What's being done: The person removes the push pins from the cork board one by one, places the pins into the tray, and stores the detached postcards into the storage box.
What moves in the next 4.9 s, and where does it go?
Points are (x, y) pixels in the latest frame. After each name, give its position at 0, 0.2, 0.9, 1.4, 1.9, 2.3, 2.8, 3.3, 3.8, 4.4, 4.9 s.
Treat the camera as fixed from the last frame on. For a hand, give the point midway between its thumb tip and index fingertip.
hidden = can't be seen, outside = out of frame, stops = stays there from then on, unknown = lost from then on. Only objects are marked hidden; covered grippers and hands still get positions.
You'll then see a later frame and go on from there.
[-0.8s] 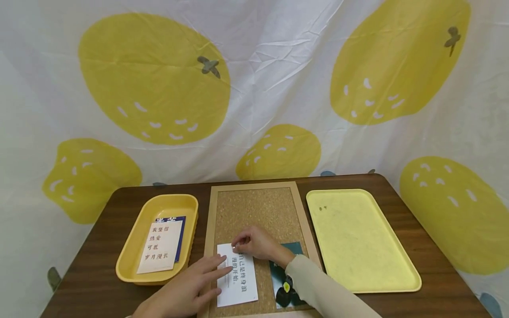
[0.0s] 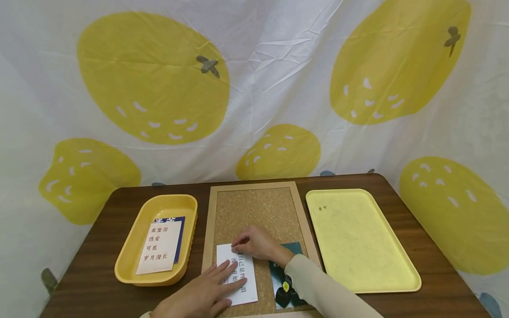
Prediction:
small metal push pin: (234, 247) (233, 247) (233, 247) (234, 247) (233, 247) (234, 247) (233, 247) (233, 246) (234, 244) (247, 237) (276, 223)
right hand: (236, 244) (236, 244) (236, 244) (236, 243) (237, 243) (236, 243) (237, 243) (237, 242) (237, 241) (251, 233) (277, 219)

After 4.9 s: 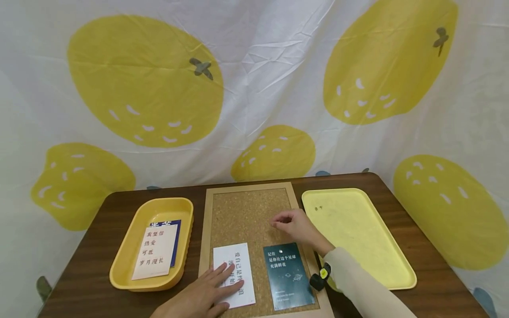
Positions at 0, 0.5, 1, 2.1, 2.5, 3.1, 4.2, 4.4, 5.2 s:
small metal push pin: (272, 223) (302, 213) (319, 209) (319, 211) (319, 210) (319, 210) hidden hidden (319, 210)
right hand: (274, 220) (302, 210) (319, 206) (320, 206) (320, 206) (319, 206) (298, 200) (290, 203) (252, 226)

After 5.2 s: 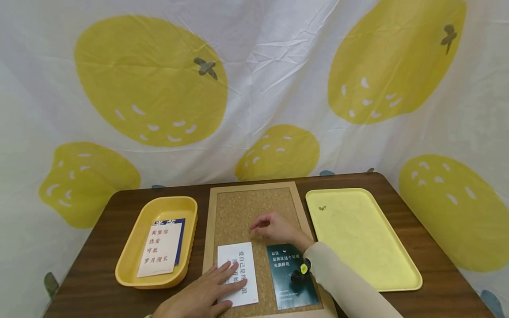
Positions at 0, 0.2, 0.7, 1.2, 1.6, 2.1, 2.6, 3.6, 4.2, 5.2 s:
right hand: (255, 226) (252, 229) (251, 238) (250, 240) stops

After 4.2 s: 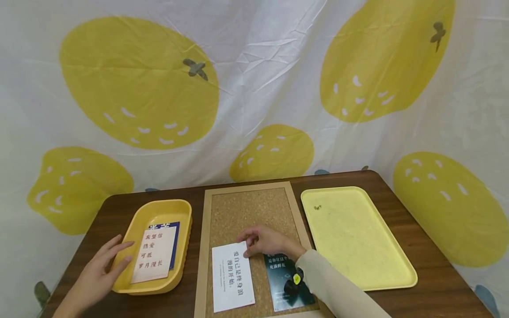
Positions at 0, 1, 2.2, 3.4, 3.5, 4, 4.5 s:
white postcard with black text: (233, 276) (233, 276) (233, 276) (233, 263) (231, 260) (225, 251) (207, 239)
right hand: (243, 244) (244, 244) (243, 244) (244, 230) (243, 228) (237, 219) (226, 211)

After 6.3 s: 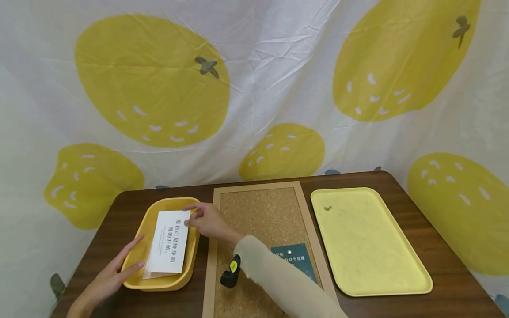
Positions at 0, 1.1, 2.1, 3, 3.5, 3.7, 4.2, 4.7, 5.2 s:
white postcard with black text: (169, 241) (165, 249) (164, 249) (162, 256) stops
right hand: (191, 214) (184, 221) (182, 219) (181, 221) (180, 223) (180, 223) (185, 219) (198, 219) (218, 225)

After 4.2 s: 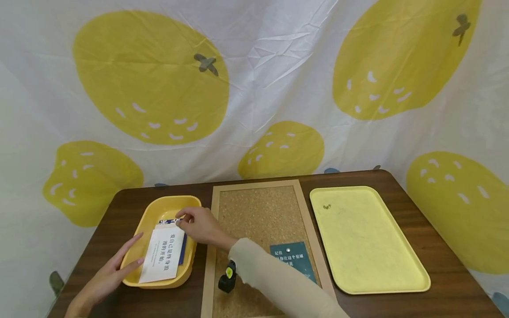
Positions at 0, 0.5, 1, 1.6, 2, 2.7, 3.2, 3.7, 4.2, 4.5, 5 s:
right hand: (184, 218) (197, 217) (217, 223) (252, 224) (278, 226) (288, 243) stops

